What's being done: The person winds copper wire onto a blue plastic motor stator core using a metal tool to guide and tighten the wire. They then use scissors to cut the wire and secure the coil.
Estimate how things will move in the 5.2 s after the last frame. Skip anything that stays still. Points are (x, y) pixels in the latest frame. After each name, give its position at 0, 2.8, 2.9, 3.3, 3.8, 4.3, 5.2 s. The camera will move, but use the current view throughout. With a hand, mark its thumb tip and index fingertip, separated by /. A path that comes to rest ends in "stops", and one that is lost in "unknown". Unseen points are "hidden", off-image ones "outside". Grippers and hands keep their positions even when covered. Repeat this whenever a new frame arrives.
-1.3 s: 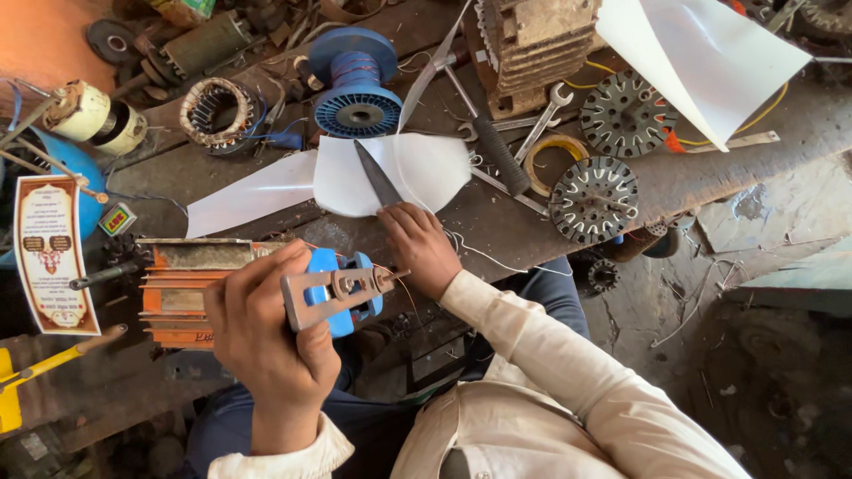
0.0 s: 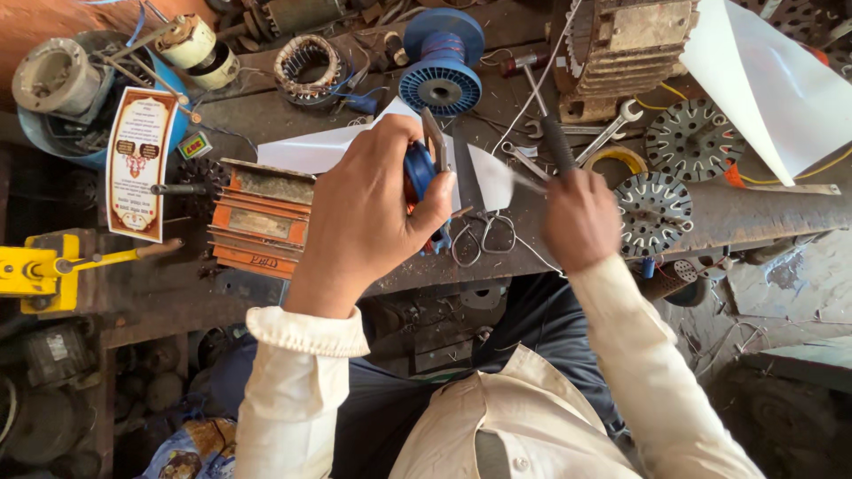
blue stepped coil former with metal bracket: (427, 186) (459, 179) (447, 176) (453, 190) (441, 199) (415, 199) (374, 195)
copper wire coil bundle: hidden hidden hidden hidden (431, 242) (407, 244) hidden
silver ring wrench: (530, 182) hidden hidden (498, 211) (504, 209) (518, 193) (529, 202)
left hand: (445, 176)/(418, 145) (481, 173)/(457, 133) (470, 163)/(445, 136) (472, 167)/(448, 135) (464, 189)/(439, 144) (400, 198)/(402, 146) (399, 190)/(373, 142)

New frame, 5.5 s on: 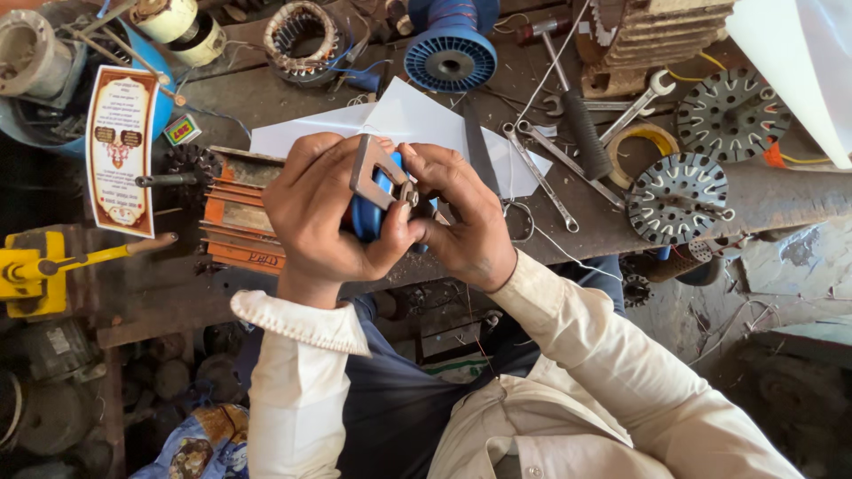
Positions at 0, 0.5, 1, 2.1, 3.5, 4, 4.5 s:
blue stepped coil former with metal bracket: (378, 198) (378, 196) (386, 197) (436, 200) (478, 192) (466, 196) (482, 197)
copper wire coil bundle: hidden hidden hidden (428, 217) (470, 213) stops
left hand: (410, 196)/(378, 143) (420, 197)/(380, 145) (438, 212)/(380, 148) (353, 208)/(362, 162) (423, 242)/(422, 207) (427, 237)/(417, 205) (434, 230)/(424, 199)
right hand: (398, 238)/(408, 152) (396, 241)/(409, 150) (398, 232)/(414, 142) (467, 230)/(475, 154) (505, 207)/(494, 167) (499, 207)/(488, 173) (525, 208)/(503, 180)

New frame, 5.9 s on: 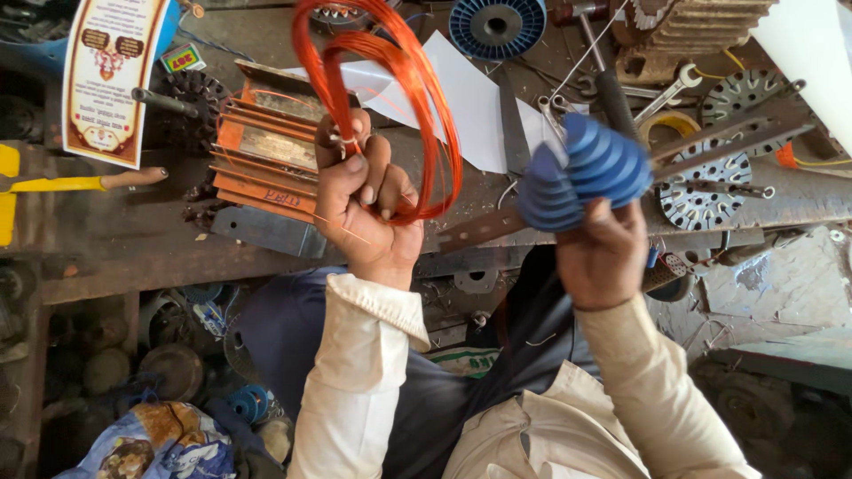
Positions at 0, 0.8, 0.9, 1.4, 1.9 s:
blue stepped coil former with metal bracket: (586, 176) (585, 120) (576, 109) (589, 75) (603, 94)
copper wire coil bundle: (386, 106) (491, 172) (499, 178) (507, 181) (532, 249)
left hand: (358, 160)/(346, 121) (442, 180)/(446, 150) (453, 182)/(460, 154) (470, 191)/(479, 161) (522, 274)/(521, 227)
right hand: (601, 194)/(606, 154) (579, 112)/(603, 66) (571, 104)/(591, 74) (585, 76)/(631, 39) (550, 209)/(543, 183)

